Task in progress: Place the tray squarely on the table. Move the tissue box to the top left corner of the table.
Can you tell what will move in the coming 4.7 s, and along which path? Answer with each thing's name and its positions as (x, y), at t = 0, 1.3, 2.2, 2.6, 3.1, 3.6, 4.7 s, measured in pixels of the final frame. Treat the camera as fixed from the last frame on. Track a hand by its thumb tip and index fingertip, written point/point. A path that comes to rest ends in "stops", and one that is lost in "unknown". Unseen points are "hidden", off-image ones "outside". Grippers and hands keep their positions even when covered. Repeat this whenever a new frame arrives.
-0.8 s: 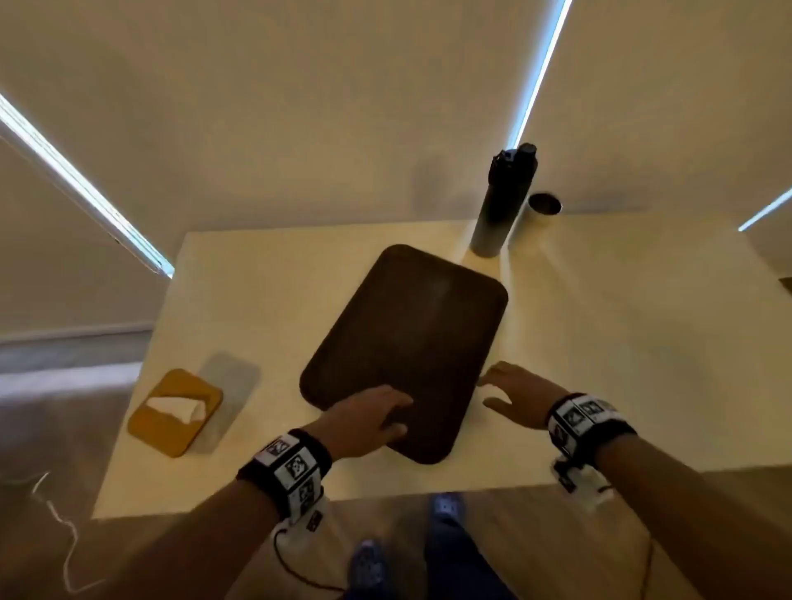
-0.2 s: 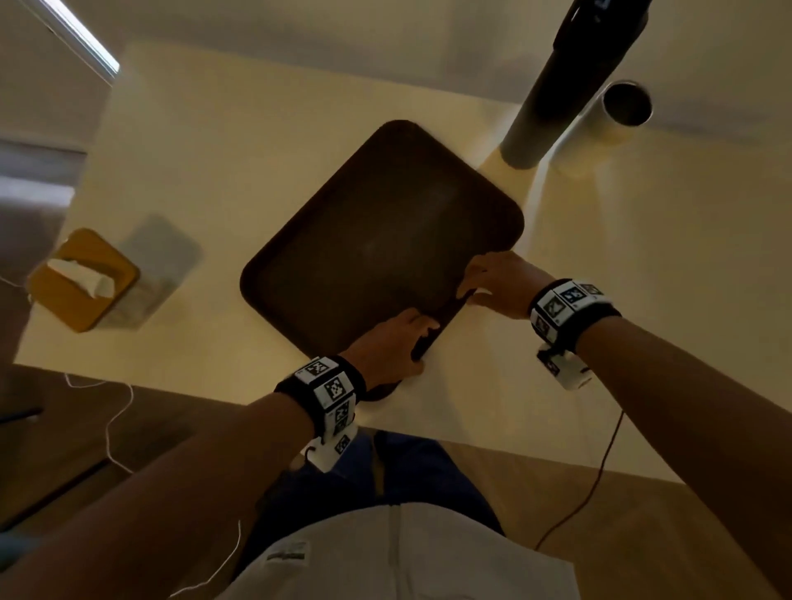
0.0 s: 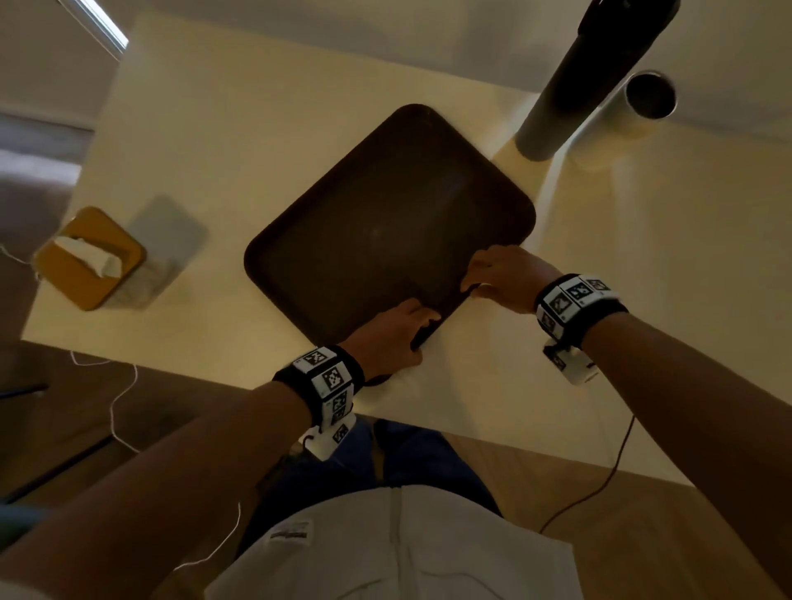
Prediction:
dark brown tray: (390, 240) (352, 184) (361, 171) (369, 149) stops
left hand: (419, 355)/(435, 318) (270, 254)/(243, 196) (267, 242)/(228, 187) (276, 215)/(239, 163) (274, 222)/(236, 166) (272, 214)/(236, 162) (68, 319)/(44, 241)
right hand: (472, 293)/(464, 288) (410, 275)/(442, 242) (424, 268)/(473, 237) (431, 249)/(476, 219) (431, 253)/(480, 222) (423, 251)/(473, 206) (111, 304)/(140, 228)

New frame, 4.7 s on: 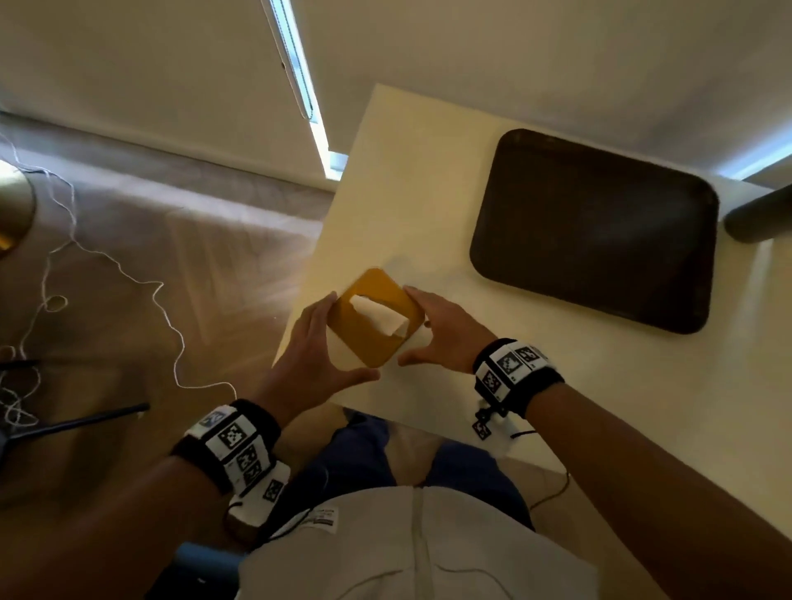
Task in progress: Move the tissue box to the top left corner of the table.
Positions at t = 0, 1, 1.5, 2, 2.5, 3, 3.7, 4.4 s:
tissue box with orange lid: (376, 317) (419, 145) (424, 120) (423, 120) (425, 127) (424, 120) (433, 117) (431, 114)
left hand: (377, 377)/(334, 297) (404, 188)/(383, 116) (407, 157)/(395, 93) (402, 155)/(393, 91) (396, 96)/(404, 105) (392, 100)/(404, 106) (405, 134)/(409, 119) (405, 138)/(400, 97)
right hand: (397, 362)/(407, 287) (424, 184)/(447, 133) (425, 156)/(454, 113) (420, 156)/(462, 111) (395, 151)/(465, 155) (397, 145)/(459, 130) (422, 153)/(458, 111) (437, 147)/(457, 117)

